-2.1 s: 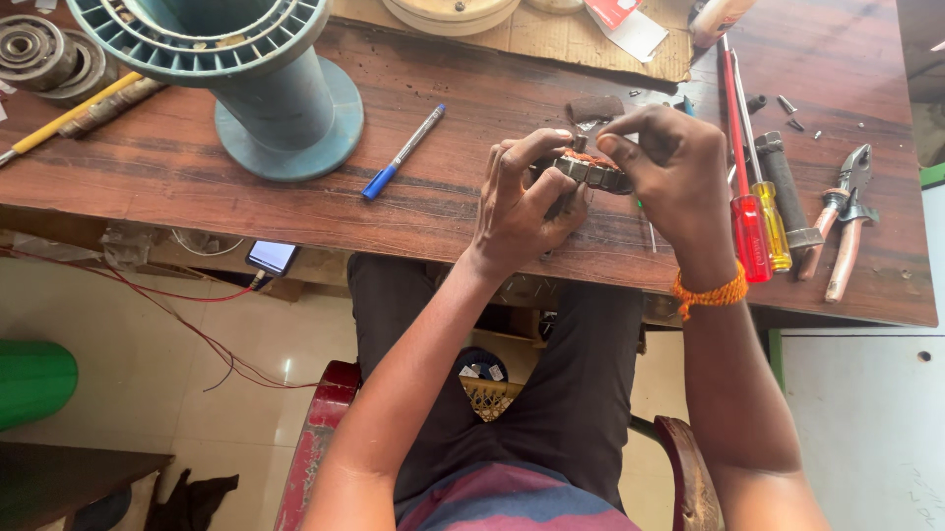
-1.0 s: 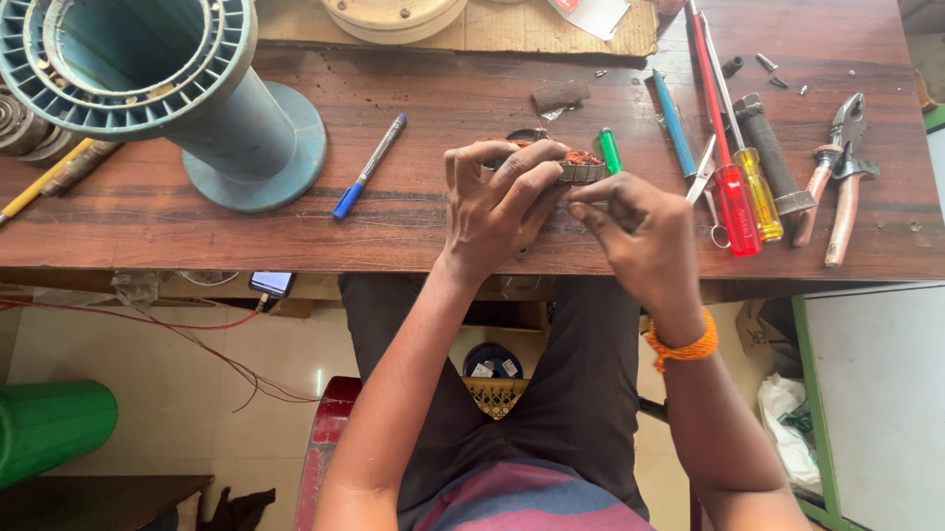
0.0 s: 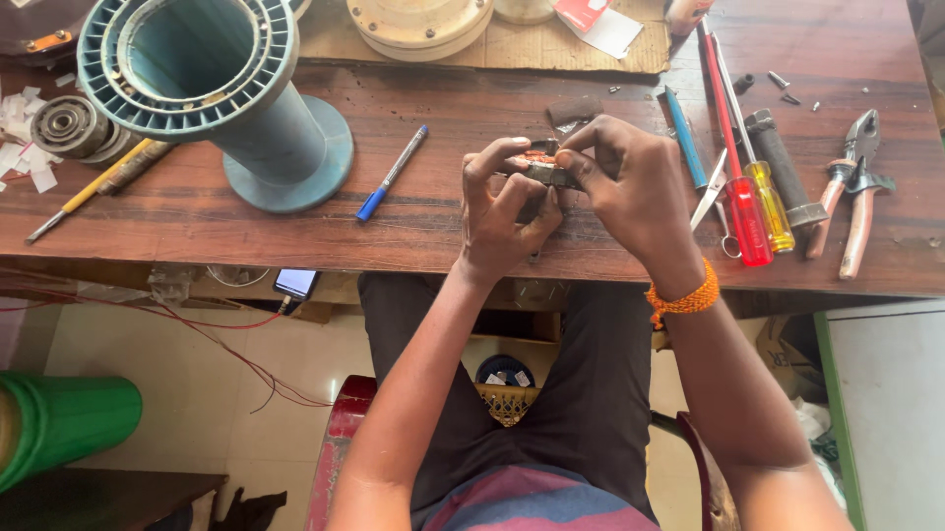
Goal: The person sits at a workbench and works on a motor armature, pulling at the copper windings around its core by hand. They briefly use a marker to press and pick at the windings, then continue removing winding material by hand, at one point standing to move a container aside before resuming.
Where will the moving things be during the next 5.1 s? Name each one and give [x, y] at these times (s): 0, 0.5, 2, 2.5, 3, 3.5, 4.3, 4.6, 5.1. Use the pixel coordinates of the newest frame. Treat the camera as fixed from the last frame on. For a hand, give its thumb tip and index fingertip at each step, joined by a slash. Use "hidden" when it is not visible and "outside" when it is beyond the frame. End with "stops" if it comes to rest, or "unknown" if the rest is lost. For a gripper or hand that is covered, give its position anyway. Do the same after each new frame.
left hand: [554, 190]/[540, 195] [566, 196]/[550, 192] [552, 190]/[540, 198] [563, 195]/[552, 196] [580, 195]/[566, 180] [575, 204]/[580, 202] [555, 195]/[543, 197] [555, 194]/[543, 197] [564, 200]/[552, 200]
right hand: [562, 156]/[568, 148] [604, 159]/[604, 153] [566, 160]/[570, 153] [594, 148]/[594, 142] [608, 198]/[612, 192] [583, 219]/[587, 213] [596, 205]/[602, 199] [577, 177]/[585, 168] [585, 144]/[585, 136]

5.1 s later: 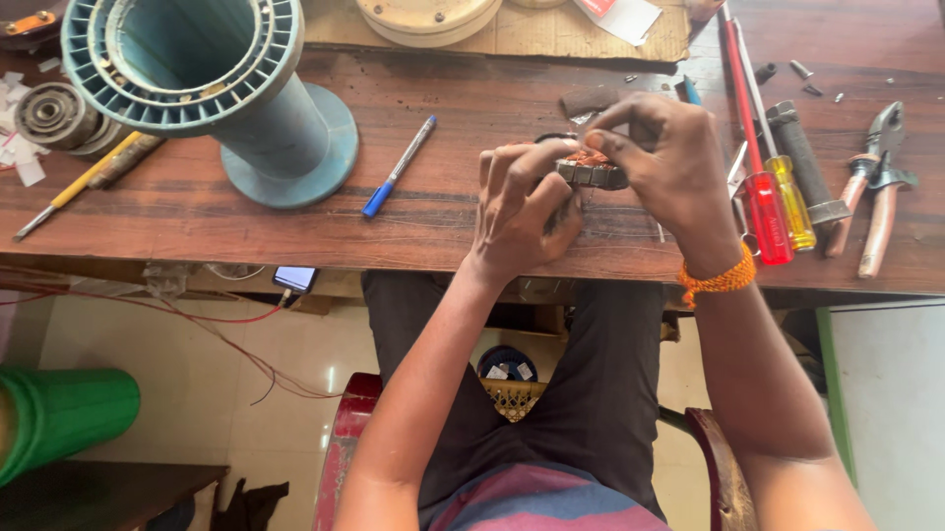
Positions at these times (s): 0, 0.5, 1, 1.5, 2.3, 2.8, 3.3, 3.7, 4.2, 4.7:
left hand: [575, 195]/[563, 195] [586, 189]/[575, 190] [584, 201]/[589, 196] [593, 202]/[590, 197] [582, 192]/[574, 194] [573, 202]/[567, 199] [568, 195]/[562, 205] [595, 198]/[605, 151] [582, 201]/[601, 175] [565, 198]/[557, 202]
right hand: [598, 136]/[598, 128] [615, 195]/[620, 189] [608, 216]/[619, 215] [606, 214]/[614, 208] [584, 161]/[590, 152] [578, 157]/[586, 153] [589, 137]/[595, 136] [633, 151]/[638, 150] [589, 213]/[596, 210] [596, 223]/[605, 227]

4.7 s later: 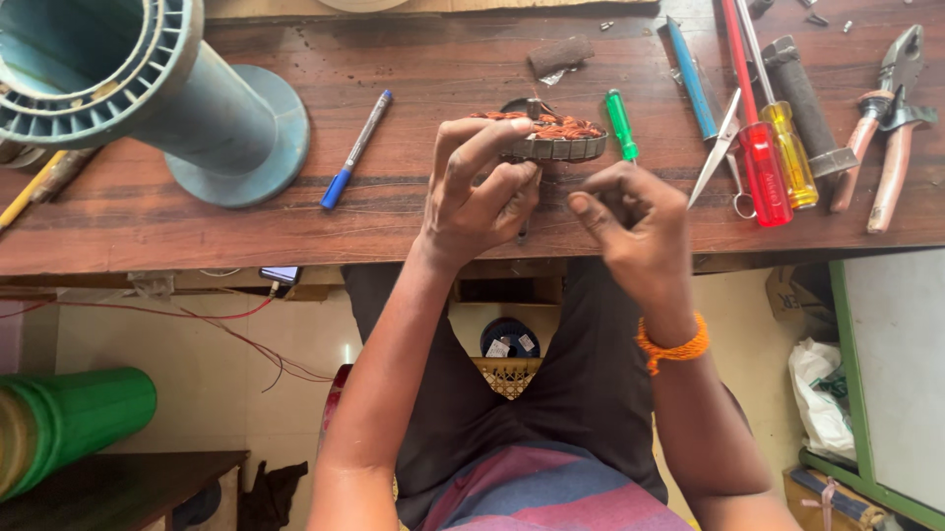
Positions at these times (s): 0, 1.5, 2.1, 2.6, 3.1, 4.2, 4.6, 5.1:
left hand: [536, 168]/[526, 175] [555, 174]/[563, 166] [538, 161]/[518, 173] [542, 162]/[527, 171] [562, 174]/[530, 169] [537, 159]/[520, 165] [544, 158]/[521, 163] [571, 168]/[545, 164]
right hand: [572, 194]/[582, 197] [574, 190]/[571, 182] [563, 142]/[572, 134] [560, 99]/[558, 87] [590, 104]/[596, 102] [578, 145]/[587, 144] [554, 95]/[559, 90] [600, 158]/[606, 154]

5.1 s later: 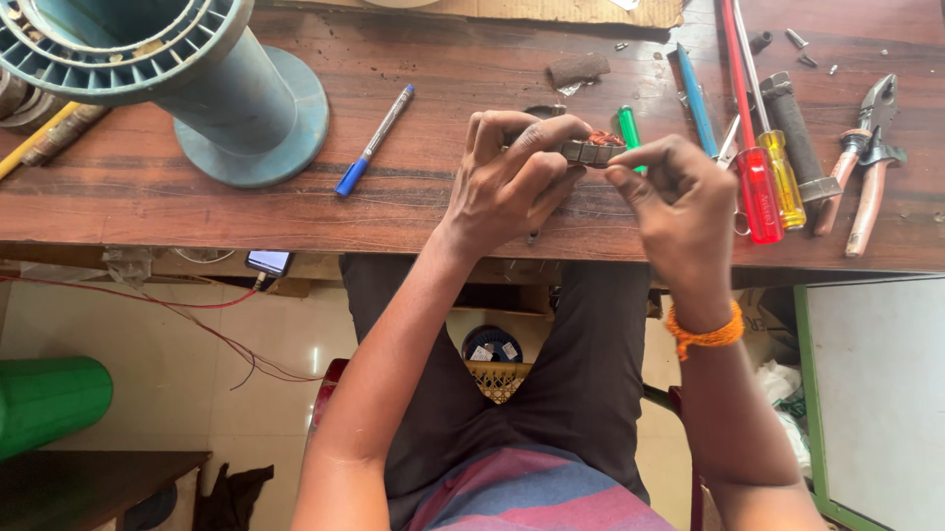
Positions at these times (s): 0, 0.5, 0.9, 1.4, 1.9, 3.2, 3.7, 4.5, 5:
left hand: [581, 177]/[559, 170] [564, 172]/[550, 176] [555, 166]/[535, 171] [569, 172]/[549, 173] [577, 178]/[590, 171] [576, 173]/[554, 166] [573, 184]/[583, 180] [552, 166]/[533, 169] [574, 174]/[553, 171]
right hand: [610, 169]/[616, 166] [585, 202]/[591, 201] [577, 128]/[583, 126] [604, 111]/[606, 110] [593, 180]/[603, 181] [613, 135]/[621, 131] [576, 197]/[584, 198] [568, 118]/[573, 113] [613, 141]/[616, 138]

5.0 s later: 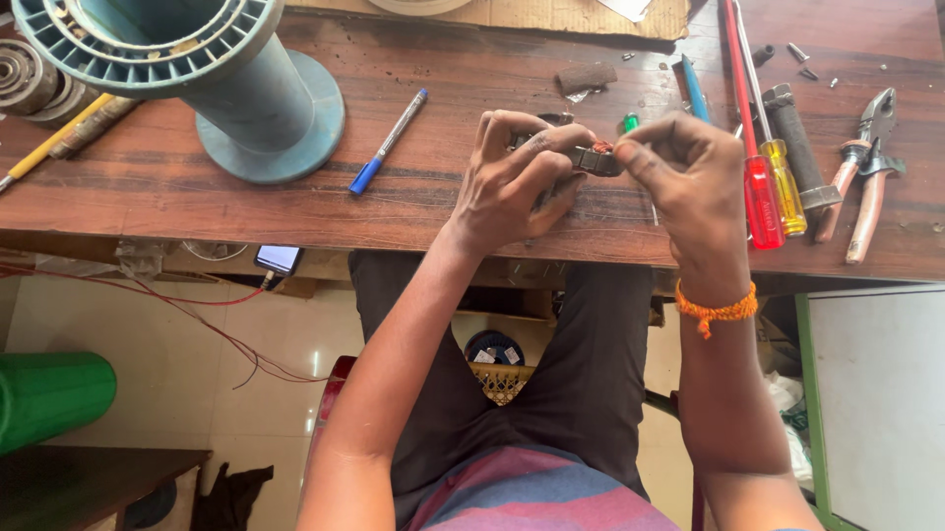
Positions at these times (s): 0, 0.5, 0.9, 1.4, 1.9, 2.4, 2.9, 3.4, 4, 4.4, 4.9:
left hand: [579, 179]/[558, 175] [576, 186]/[588, 180] [564, 174]/[544, 178] [558, 172]/[540, 173] [590, 185]/[573, 164] [576, 189]/[583, 191] [550, 177]/[536, 178] [587, 183]/[573, 165] [582, 189]/[581, 193] [564, 179]/[547, 182] [565, 180]/[548, 182]
right hand: [618, 147]/[620, 144] [578, 204]/[587, 203] [592, 187]/[601, 187] [573, 121]/[578, 119] [619, 158]/[626, 156] [580, 204]/[591, 206] [580, 154]/[593, 154] [614, 136]/[619, 129] [587, 212]/[596, 211] [601, 181]/[611, 182] [598, 123]/[600, 122]

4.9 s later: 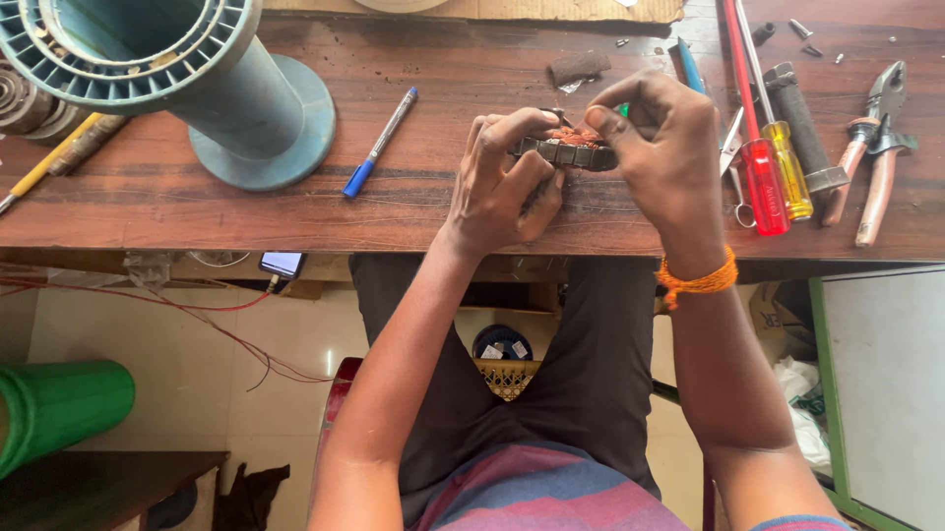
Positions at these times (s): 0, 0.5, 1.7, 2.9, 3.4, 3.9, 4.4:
left hand: [559, 173]/[541, 176] [580, 178]/[567, 167] [570, 178]/[551, 175] [550, 171]/[535, 172] [578, 185]/[554, 167] [577, 190]/[581, 178] [549, 173]/[531, 175]
right hand: [590, 113]/[592, 112] [603, 190]/[611, 190] [607, 123]/[610, 119] [565, 129]/[577, 130] [602, 136]/[609, 132] [564, 200]/[575, 205] [576, 172]/[577, 161]

